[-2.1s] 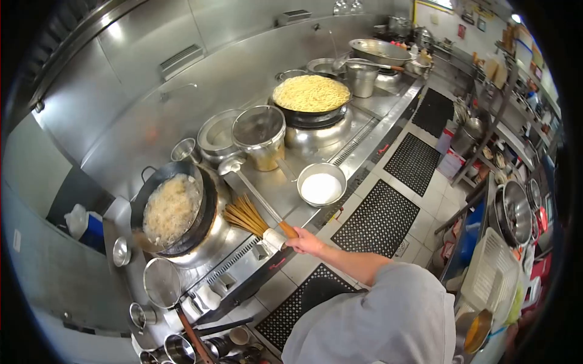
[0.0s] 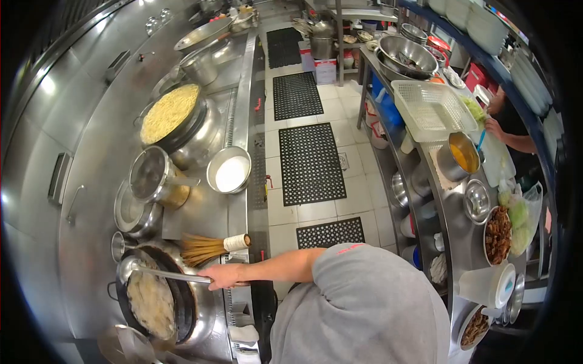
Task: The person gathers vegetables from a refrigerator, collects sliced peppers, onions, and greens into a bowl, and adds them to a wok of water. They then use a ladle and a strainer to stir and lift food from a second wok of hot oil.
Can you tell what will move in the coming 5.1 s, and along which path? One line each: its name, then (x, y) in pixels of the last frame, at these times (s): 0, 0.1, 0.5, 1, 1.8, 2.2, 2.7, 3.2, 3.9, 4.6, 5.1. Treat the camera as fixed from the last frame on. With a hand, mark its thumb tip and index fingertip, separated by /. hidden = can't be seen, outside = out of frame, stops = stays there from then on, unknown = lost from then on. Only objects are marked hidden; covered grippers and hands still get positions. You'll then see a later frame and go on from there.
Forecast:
long steel ladle with wooden handle: hidden hidden (159, 280) (159, 285) (160, 290) (155, 286) (161, 288) (157, 273) (159, 275) (150, 295) (160, 293)
mesh strainer with wooden handle: (146, 359) (146, 359) outside outside outside outside outside outside outside outside outside

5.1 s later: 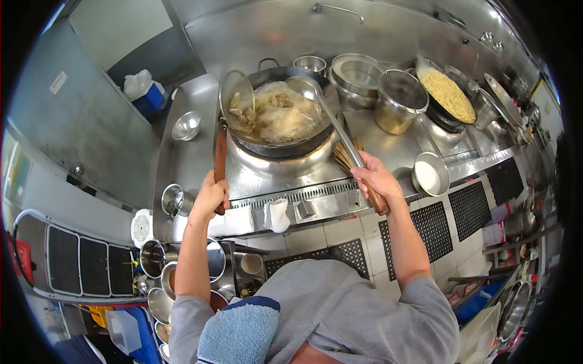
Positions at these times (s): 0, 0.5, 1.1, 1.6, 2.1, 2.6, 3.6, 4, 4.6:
long steel ladle with wooden handle: (341, 133) (336, 125) (318, 121) (317, 125) (324, 124) (331, 125) (329, 135) (317, 142) (312, 136)
mesh strainer with wooden handle: (223, 126) (233, 115) (249, 137) (251, 143) (256, 142) (261, 139) (253, 139) (259, 136) (250, 128)
left hand: (227, 182)/(225, 179) (241, 181)/(240, 175) (267, 188)/(262, 185) (264, 192)/(260, 187) (261, 192)/(260, 187) (252, 184)/(257, 179) (244, 192)/(245, 185) (259, 187)/(259, 180) (258, 192)/(255, 188)
right hand: (353, 171)/(349, 159) (344, 153)/(345, 151) (323, 144)/(328, 145) (321, 151)/(325, 149) (326, 152)/(329, 150) (335, 150)/(338, 150) (338, 161)/(338, 159) (318, 179)/(319, 174) (319, 176)/(317, 160)

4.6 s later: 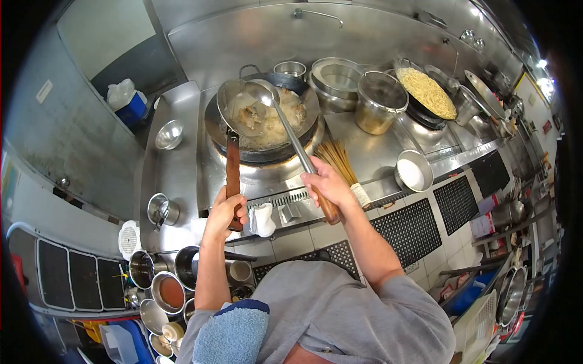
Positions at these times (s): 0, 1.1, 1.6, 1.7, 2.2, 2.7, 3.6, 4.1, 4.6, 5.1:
long steel ladle with wooden handle: (293, 139) (305, 150) (300, 143) (301, 141) (307, 152) (291, 156) (306, 140) (350, 142) (339, 138) (312, 119)
mesh strainer with wooden handle: (232, 134) (227, 133) (219, 145) (219, 146) (214, 145) (212, 145) (206, 123) (214, 100) (210, 117) (196, 106)
left hand: (242, 197)/(239, 192) (238, 195)/(235, 192) (224, 199)/(224, 193) (225, 198)/(226, 190) (221, 196)/(220, 194) (230, 206)/(228, 202) (211, 190)/(210, 183) (196, 145)/(196, 144) (182, 158)/(185, 154) (186, 155)/(185, 152)
right hand: (302, 178)/(299, 162) (315, 186)/(310, 169) (320, 168)/(314, 161) (327, 170)/(319, 161) (339, 186)/(330, 170) (324, 183)/(312, 176) (330, 166)/(322, 155) (389, 178)/(381, 152) (362, 161)/(354, 142) (327, 149)/(321, 134)

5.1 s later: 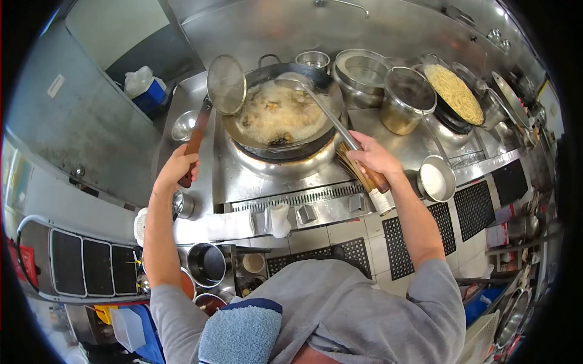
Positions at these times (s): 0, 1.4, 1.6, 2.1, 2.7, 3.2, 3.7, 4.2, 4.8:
long steel ladle with wooden handle: (334, 121) (354, 142) (355, 141) (332, 93) (316, 110) (332, 143) (333, 148) (356, 148) (391, 163)
mesh strainer with wooden handle: (209, 103) (214, 103) (207, 110) (196, 178) (232, 206) stops
left hand: (198, 157)/(198, 153) (203, 135)/(204, 131) (203, 147)/(203, 146) (233, 239)/(230, 239) (249, 259)/(249, 257) (245, 264)/(228, 253) (287, 216)/(285, 199) (285, 187)/(280, 169) (291, 245)/(293, 235)
right hand: (350, 156)/(344, 137) (393, 189)/(386, 159) (388, 178)/(379, 151) (352, 129)/(345, 112) (332, 136)/(329, 127) (355, 181)/(348, 157) (352, 192)/(349, 164) (372, 201)/(369, 173) (409, 211)/(404, 186)

